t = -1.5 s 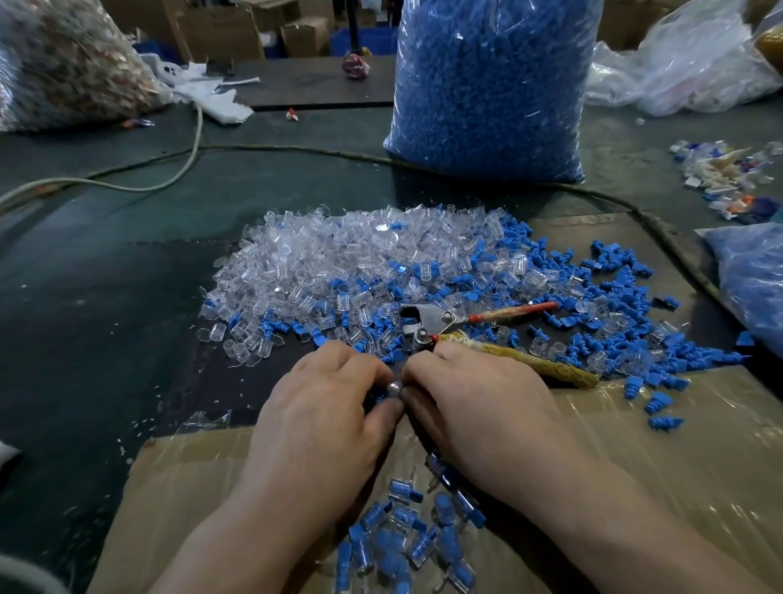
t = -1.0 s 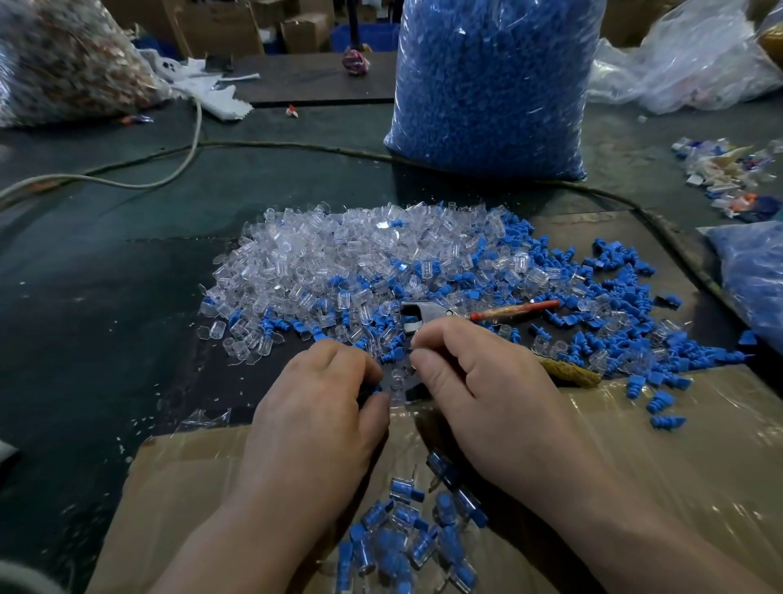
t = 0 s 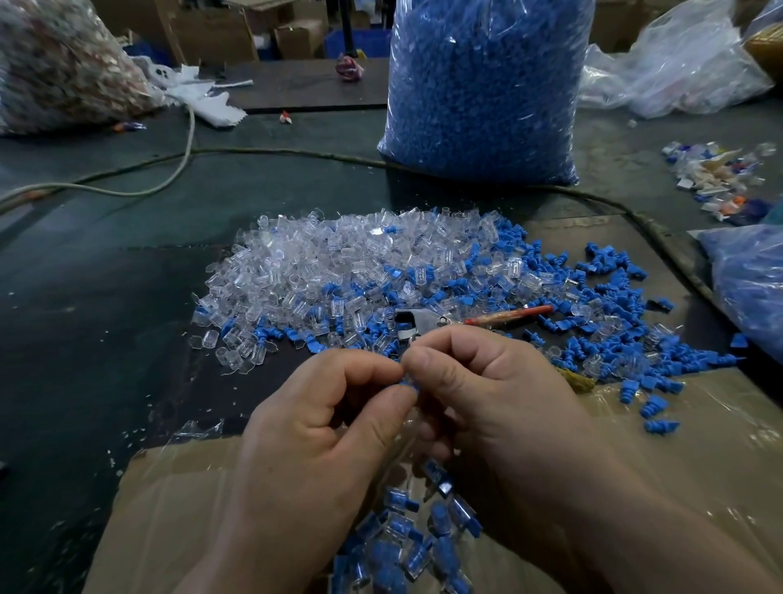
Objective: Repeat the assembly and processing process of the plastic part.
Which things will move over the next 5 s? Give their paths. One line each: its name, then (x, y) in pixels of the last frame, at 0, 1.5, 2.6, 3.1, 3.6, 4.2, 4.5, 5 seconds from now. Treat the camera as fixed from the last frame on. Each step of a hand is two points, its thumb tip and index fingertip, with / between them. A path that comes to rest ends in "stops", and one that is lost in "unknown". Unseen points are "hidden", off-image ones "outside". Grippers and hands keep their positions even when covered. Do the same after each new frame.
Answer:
pliers with red and yellow handles: (467, 322) (467, 322) (455, 310) (422, 367) (422, 376) (420, 344) (446, 341) (446, 341)
small blue and clear plastic part: (407, 381) (419, 388) (362, 357) (350, 351) (352, 355) (385, 385) (406, 386) (425, 414)
left hand: (409, 391)/(401, 364) (435, 429)/(419, 381) (357, 375)/(357, 367) (343, 369)/(346, 355) (353, 364)/(344, 356) (383, 390)/(379, 375) (398, 379)/(402, 382) (420, 404)/(417, 421)
right hand: (405, 360)/(394, 375) (422, 370)/(421, 374) (462, 355)/(459, 300) (439, 412)/(417, 350) (427, 417)/(410, 368) (401, 390)/(417, 370) (409, 385)/(416, 408) (421, 412)/(445, 456)

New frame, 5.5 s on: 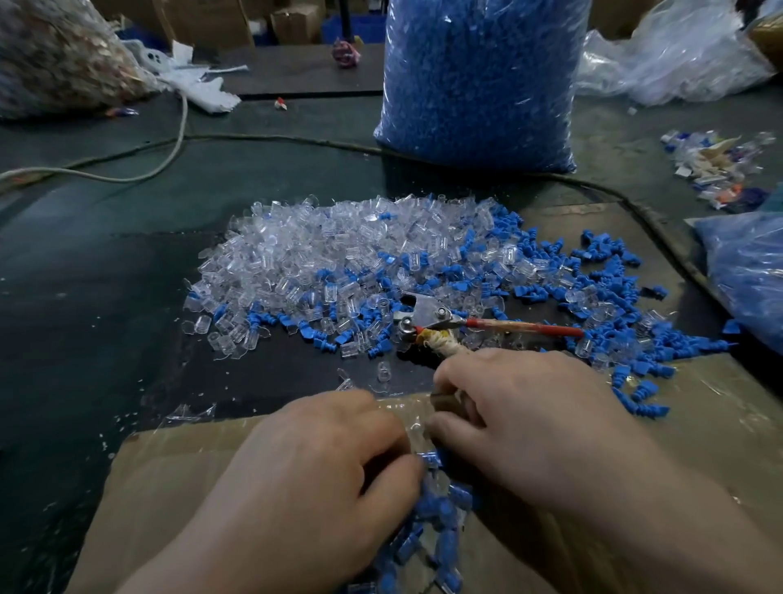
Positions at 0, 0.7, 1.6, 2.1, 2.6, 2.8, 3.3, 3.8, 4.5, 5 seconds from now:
pliers with red and yellow handles: (450, 336) (454, 311) (454, 311) (454, 311) (454, 311) (434, 315) (443, 334) (423, 330) (416, 359) (420, 360)
small blue and clear plastic part: hidden hidden (377, 350) (385, 373) (398, 379) (380, 367) (363, 350) (341, 332) (346, 331) (351, 341)
left hand: (424, 458)/(400, 461) (349, 396)/(380, 360) (376, 357)/(368, 343) (391, 392)/(381, 346) (402, 399)/(400, 374) (388, 391)/(370, 373) (353, 366)/(357, 351) (331, 340)/(334, 338) (335, 351)/(339, 342) (344, 346)/(342, 350)
right hand: (408, 406)/(431, 388) (367, 403)/(368, 357) (389, 354)/(377, 356) (384, 359)/(372, 375) (399, 349)/(399, 366) (421, 348)/(425, 329) (439, 370)/(455, 292) (436, 369)/(423, 310) (415, 399)/(401, 325) (422, 400)/(409, 345)

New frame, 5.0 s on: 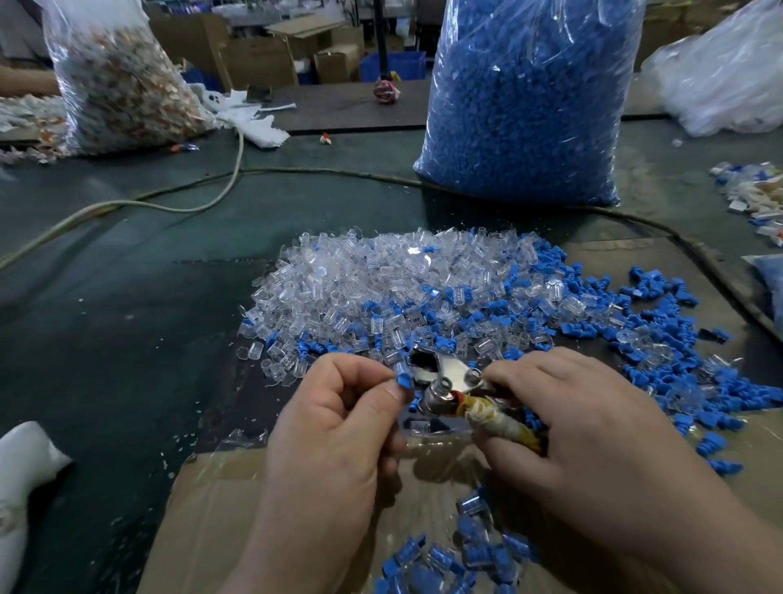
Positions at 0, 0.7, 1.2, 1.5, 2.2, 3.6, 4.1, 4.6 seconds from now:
pliers with red and yellow handles: (475, 402) (502, 363) stops
small blue and clear plastic part: (404, 378) (437, 402) (452, 406) (449, 428) hidden hidden hidden hidden
small blue and clear plastic part: hidden hidden hidden hidden hidden hidden (429, 399) (445, 394)
left hand: (396, 383)/(396, 387) (434, 409)/(436, 400) (455, 416)/(447, 398) (443, 391)/(438, 432) (401, 405)/(385, 377) (437, 423)/(431, 416) (414, 385)/(418, 378) (440, 407)/(431, 391)
right hand: (480, 444)/(459, 383) (437, 432)/(458, 438) (457, 413)/(481, 438) (443, 428)/(468, 454) (444, 443)/(453, 414) (432, 412)/(435, 412) (424, 424)/(422, 385) (448, 402)/(443, 397)

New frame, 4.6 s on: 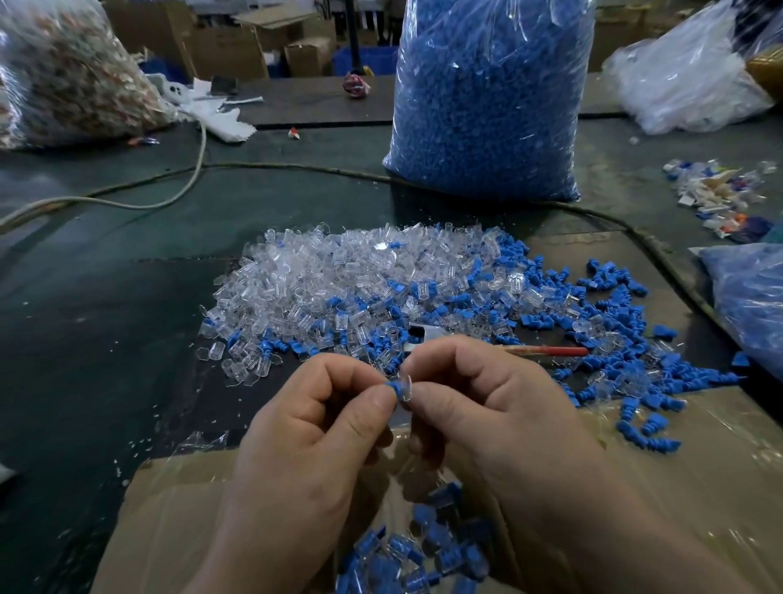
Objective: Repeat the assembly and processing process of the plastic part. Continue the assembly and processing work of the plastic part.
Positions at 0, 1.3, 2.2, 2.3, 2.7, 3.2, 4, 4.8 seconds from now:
pliers with red and yellow handles: (440, 334) (451, 364) (427, 396) (425, 398) (426, 398) (437, 396) (446, 374) (462, 345)
small blue and clear plastic part: (399, 388) (376, 384) (361, 377) (363, 381) (361, 380) (370, 375) (382, 399) (396, 425)
left hand: (392, 401)/(387, 386) (378, 416)/(374, 393) (365, 397)/(355, 379) (358, 406)/(358, 381) (364, 401)/(355, 377) (363, 396)/(360, 382) (370, 407)/(377, 401) (393, 401)/(379, 439)
right hand: (403, 396)/(397, 391) (451, 386)/(462, 328) (435, 439)/(414, 366) (436, 441)/(418, 366) (438, 439)/(425, 374) (440, 436)/(430, 365) (438, 405)/(444, 346) (394, 414)/(413, 448)

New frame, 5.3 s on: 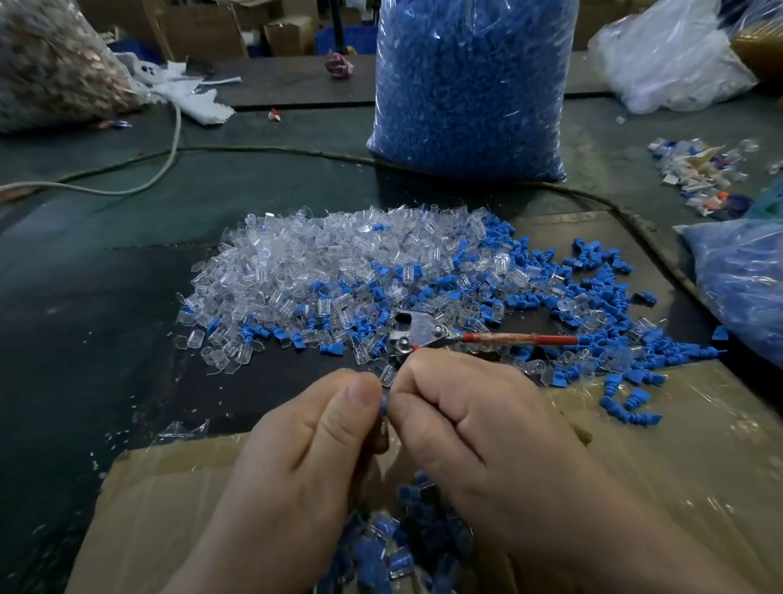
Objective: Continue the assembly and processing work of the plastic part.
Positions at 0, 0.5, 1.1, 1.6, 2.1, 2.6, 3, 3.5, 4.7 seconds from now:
small blue and clear plastic part: (384, 402) (390, 406) (382, 458) stops
left hand: (376, 385)/(383, 432) (383, 401)/(370, 429) (345, 376)/(342, 337) (357, 396)/(371, 385) (345, 388)/(336, 363) (364, 395)/(364, 384) (339, 382)/(347, 363) (375, 373)/(357, 341) (376, 387)/(388, 383)
right hand: (383, 400)/(406, 425) (396, 384)/(411, 425) (384, 410)/(364, 373) (391, 399)/(358, 351) (394, 395)/(379, 389) (390, 383)/(374, 375) (392, 377)/(377, 366) (391, 371)/(389, 371) (383, 390)/(378, 371)

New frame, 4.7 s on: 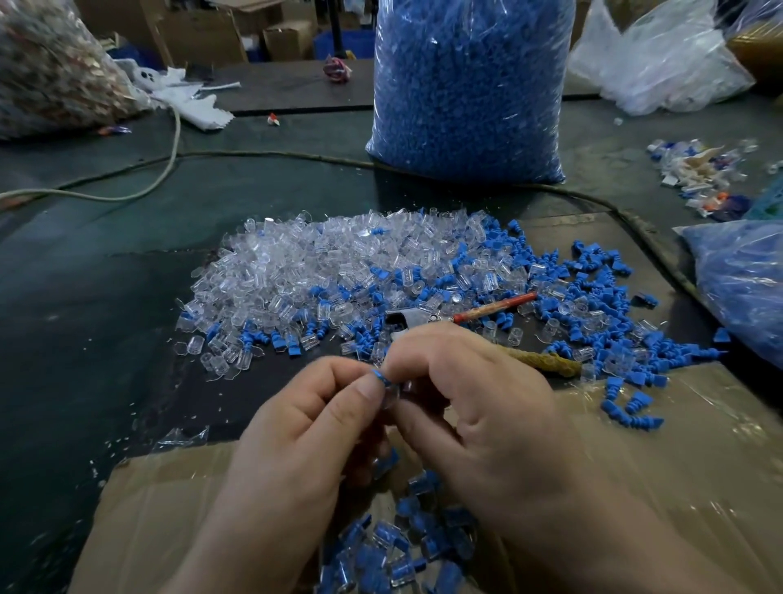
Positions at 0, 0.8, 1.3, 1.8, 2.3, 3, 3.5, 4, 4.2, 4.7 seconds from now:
pliers with red and yellow handles: (448, 320) (448, 320) (446, 335) (443, 346) (409, 358) (409, 377) (425, 365) (416, 347) stops
small blue and clear plastic part: (383, 380) (373, 398) (364, 383) (344, 364) (342, 359) (341, 356) (314, 347) (382, 388) (389, 391) (406, 412)
left hand: (375, 392)/(388, 388) (385, 410)/(377, 389) (359, 395)/(358, 388) (347, 385)/(341, 384) (342, 372)/(336, 376) (332, 377)/(333, 370) (313, 364)/(318, 375) (378, 402)/(377, 392) (377, 383)/(380, 379) (401, 409)/(401, 421)
right hand: (383, 395)/(378, 376) (383, 396)/(366, 395) (452, 365)/(454, 271) (452, 367)/(454, 304) (423, 394)/(417, 334) (405, 416)/(400, 347) (414, 401)/(425, 343) (381, 399)/(403, 408) (395, 389)/(417, 412) (413, 427)/(435, 464)

